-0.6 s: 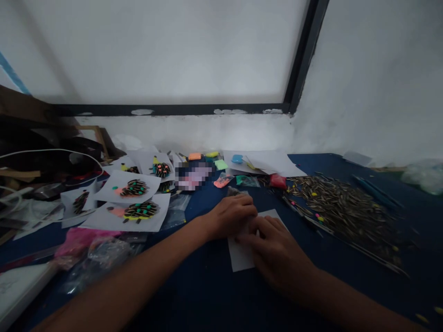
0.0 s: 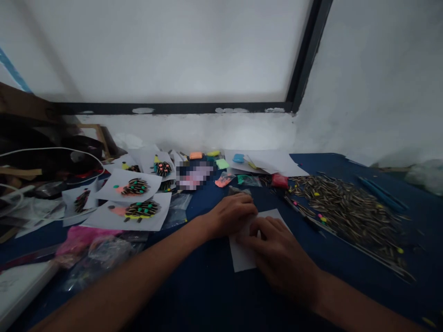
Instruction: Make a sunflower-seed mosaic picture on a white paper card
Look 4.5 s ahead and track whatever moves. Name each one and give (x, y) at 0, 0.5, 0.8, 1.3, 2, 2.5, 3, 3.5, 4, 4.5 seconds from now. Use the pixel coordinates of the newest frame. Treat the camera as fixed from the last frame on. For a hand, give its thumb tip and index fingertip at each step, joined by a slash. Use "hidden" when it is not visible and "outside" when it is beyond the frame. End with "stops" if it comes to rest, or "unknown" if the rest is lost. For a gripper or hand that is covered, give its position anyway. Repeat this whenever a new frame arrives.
right hand: (258, 247)/(238, 243) (257, 248)/(238, 243) (260, 247)/(240, 246) (259, 241)/(240, 241) (259, 231)/(249, 230) (243, 237)/(239, 242) (241, 237)/(237, 243) (241, 237)/(234, 243) (245, 236)/(234, 242) (242, 232)/(237, 239)

